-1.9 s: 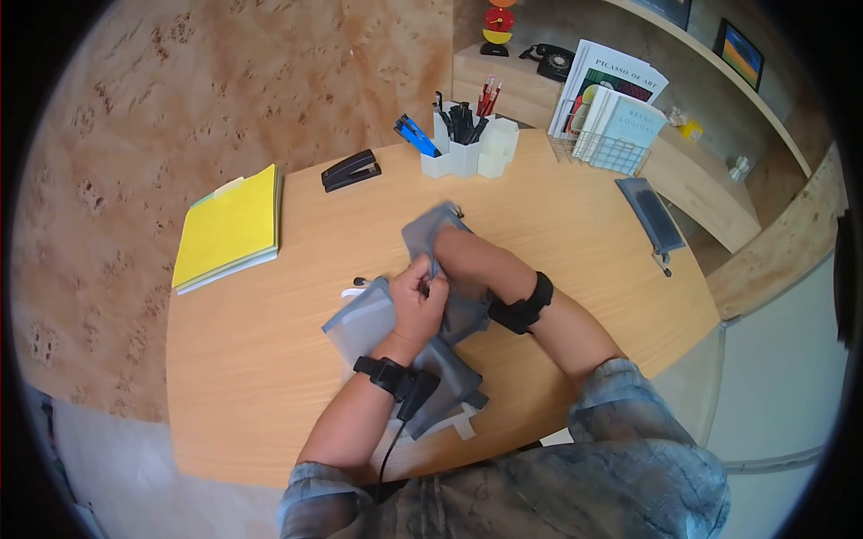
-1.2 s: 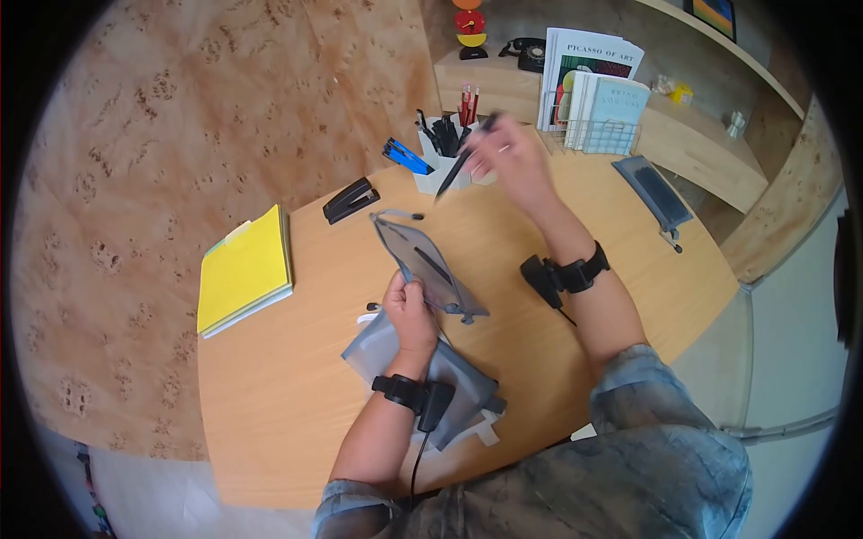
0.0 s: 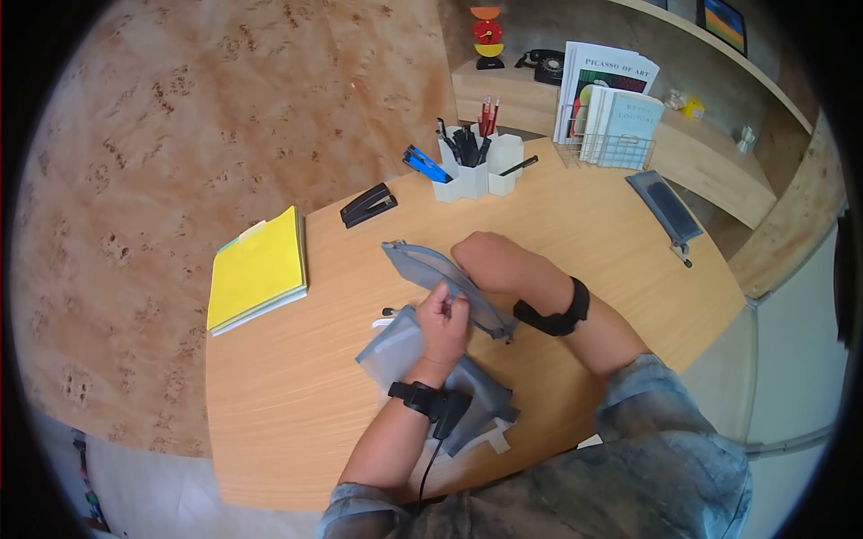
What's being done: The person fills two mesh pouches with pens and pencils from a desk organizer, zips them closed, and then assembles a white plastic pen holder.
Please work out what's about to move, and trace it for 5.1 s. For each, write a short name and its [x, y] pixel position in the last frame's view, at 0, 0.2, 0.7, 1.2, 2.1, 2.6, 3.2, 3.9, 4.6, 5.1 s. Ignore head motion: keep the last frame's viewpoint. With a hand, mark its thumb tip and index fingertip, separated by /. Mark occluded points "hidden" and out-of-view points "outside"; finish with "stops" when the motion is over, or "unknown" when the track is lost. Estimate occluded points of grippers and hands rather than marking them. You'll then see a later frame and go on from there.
gray mesh zipper pouch: [442, 280] [459, 283] [463, 291] [448, 272] [456, 270] [438, 221] [422, 291] stops
gray mesh zipper pouch: [663, 208] [663, 208] [663, 208] [663, 208] [663, 208] [663, 208] [663, 208] [665, 207] [456, 282] [408, 281]
black pen: [461, 276] [463, 279] [472, 244] [483, 200] [515, 141] stops
left hand: [458, 294]/[462, 299] [461, 293]/[464, 295] [470, 300]/[461, 313] [438, 284]/[448, 289] [444, 286]/[456, 279] [424, 262]/[438, 272] [453, 273]/[462, 284] [471, 294]/[473, 301] [419, 269]/[440, 265] [381, 269]/[391, 265]
right hand: [463, 260]/[465, 259] [446, 248]/[451, 246] [474, 296]/[470, 294] [494, 182]/[497, 182] [476, 282]/[455, 244] [492, 244]/[474, 225] [493, 319]/[489, 322] [666, 226]/[668, 221] [505, 270]/[487, 258] [457, 265]/[458, 272]

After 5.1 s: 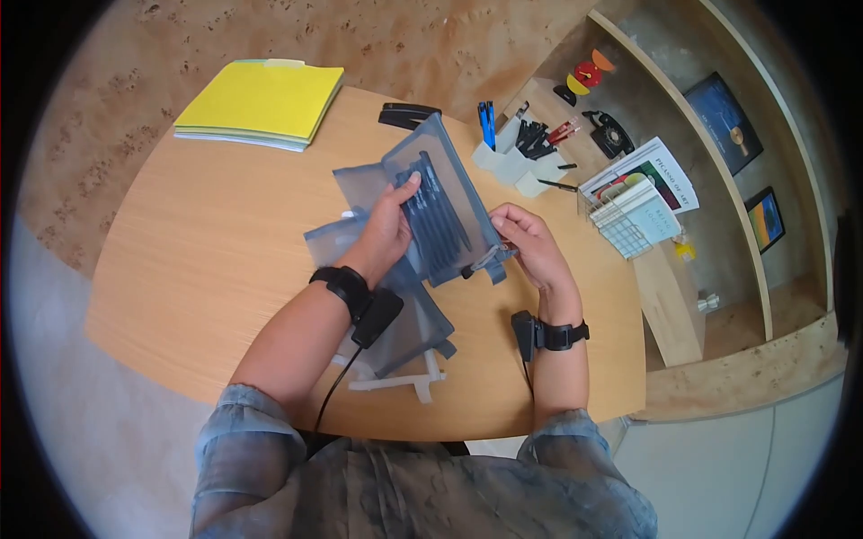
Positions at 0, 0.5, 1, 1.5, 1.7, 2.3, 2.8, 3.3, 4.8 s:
gray mesh zipper pouch: [442, 202] [432, 205] [443, 216] [471, 216] [481, 221] [521, 279] [520, 293] [506, 304] [477, 270]
left hand: [415, 175]/[424, 178] [413, 174]/[422, 179] [431, 185]/[413, 176] [520, 257]/[507, 234] [525, 262]/[518, 238] [542, 361]/[553, 345] [547, 284]/[526, 257] [491, 241]/[487, 210] [458, 200]/[452, 205]
right hand: [496, 219]/[489, 225] [486, 269]/[486, 236] [489, 259]/[491, 253] [523, 216]/[526, 211] [532, 222]/[530, 210] [549, 203]/[547, 199] [552, 205]/[548, 197] [522, 245]/[523, 235] [593, 160]/[594, 162]

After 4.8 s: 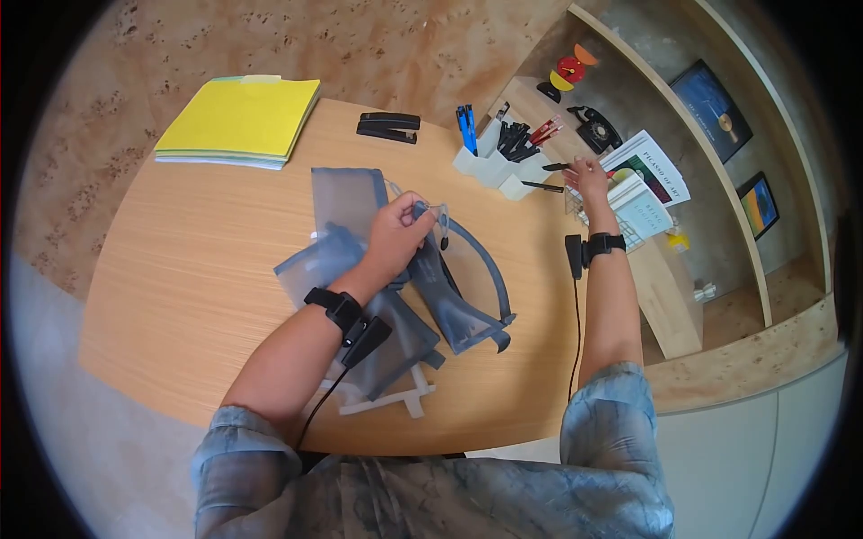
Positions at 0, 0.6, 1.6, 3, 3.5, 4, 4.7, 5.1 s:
black pen: hidden hidden hidden hidden hidden [472, 243] [550, 159] hidden
right hand: [579, 158]/[580, 159] [449, 272]/[452, 266] [577, 154]/[582, 149] [585, 143]/[587, 146] [457, 258]/[457, 254] [470, 258]/[481, 259] [574, 142]/[579, 146] [457, 263]/[458, 259]

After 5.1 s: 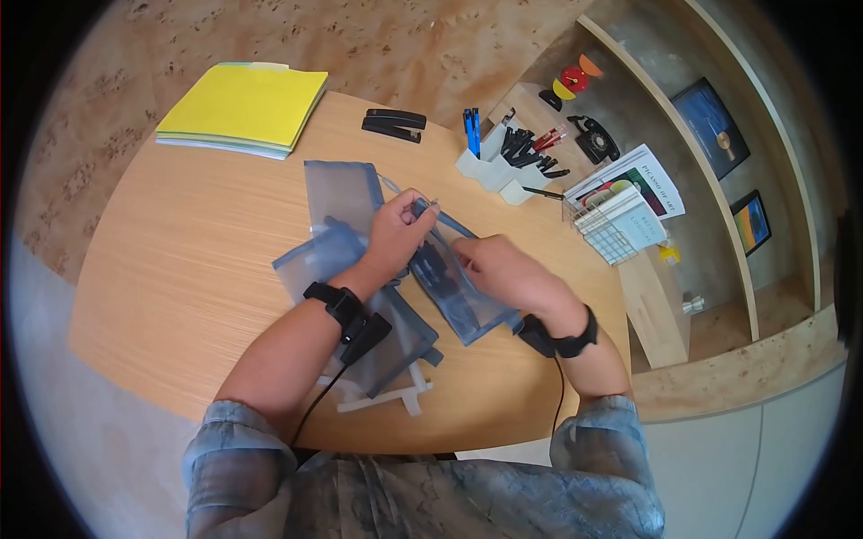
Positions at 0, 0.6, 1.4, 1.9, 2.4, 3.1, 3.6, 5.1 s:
gray mesh zipper pouch: [461, 279] [453, 295] [463, 284] [462, 284] [457, 286] [462, 282] [460, 284] hidden
right hand: [459, 264]/[460, 260] [445, 278]/[442, 267] [588, 151]/[592, 153] [492, 236]/[490, 234] [448, 273]/[448, 268] [596, 145]/[600, 150] [565, 177]/[564, 171] [576, 160]/[582, 160]

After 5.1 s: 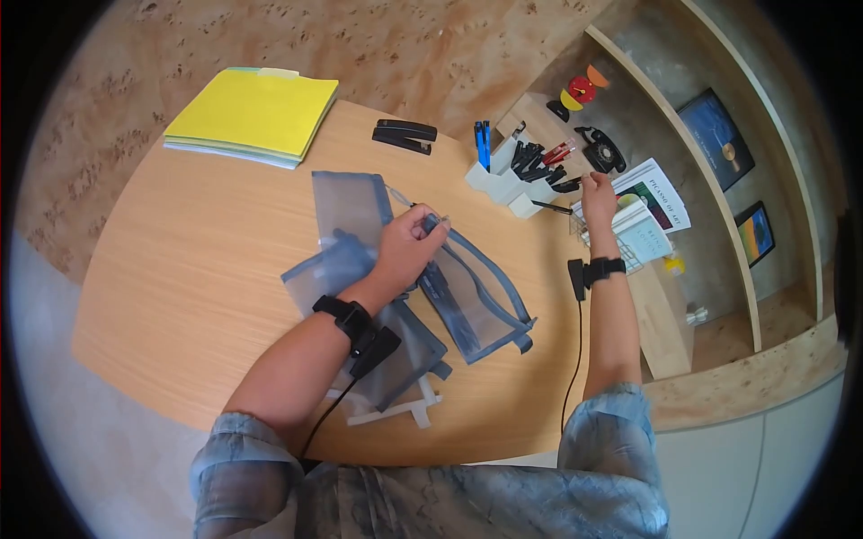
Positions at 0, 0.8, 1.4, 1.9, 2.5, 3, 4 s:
black pen: hidden hidden hidden hidden hidden [467, 319] [575, 172]
right hand: [585, 175]/[590, 174] [448, 290]/[454, 288] [618, 166]/[626, 168] [584, 172]/[589, 169] [442, 301]/[444, 295] [462, 303]/[459, 285] [585, 171]/[595, 168]

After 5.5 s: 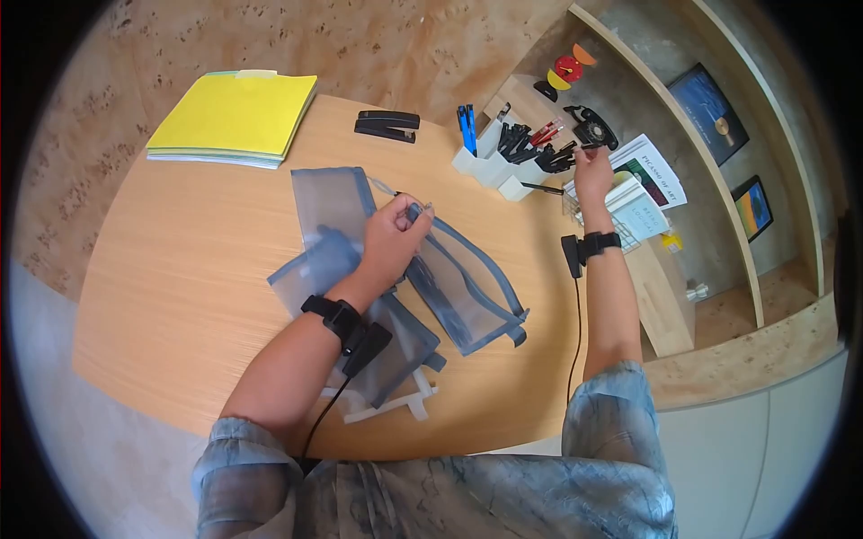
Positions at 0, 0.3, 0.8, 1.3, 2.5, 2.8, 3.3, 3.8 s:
black pen: hidden hidden hidden hidden hidden [460, 257] [577, 183] [551, 186]
left hand: [431, 213]/[424, 220] [431, 214]/[425, 218] [433, 214]/[426, 220] [433, 214]/[427, 221] [452, 232]/[447, 230] [441, 216]/[435, 221] [435, 213]/[428, 220] [434, 213]/[429, 221]
right hand: [577, 150]/[587, 155] [557, 156]/[582, 142] [545, 165]/[566, 136] [567, 141]/[561, 135] [444, 289]/[439, 266] [472, 280]/[469, 264] [572, 184]/[574, 184] [555, 186]/[555, 181]

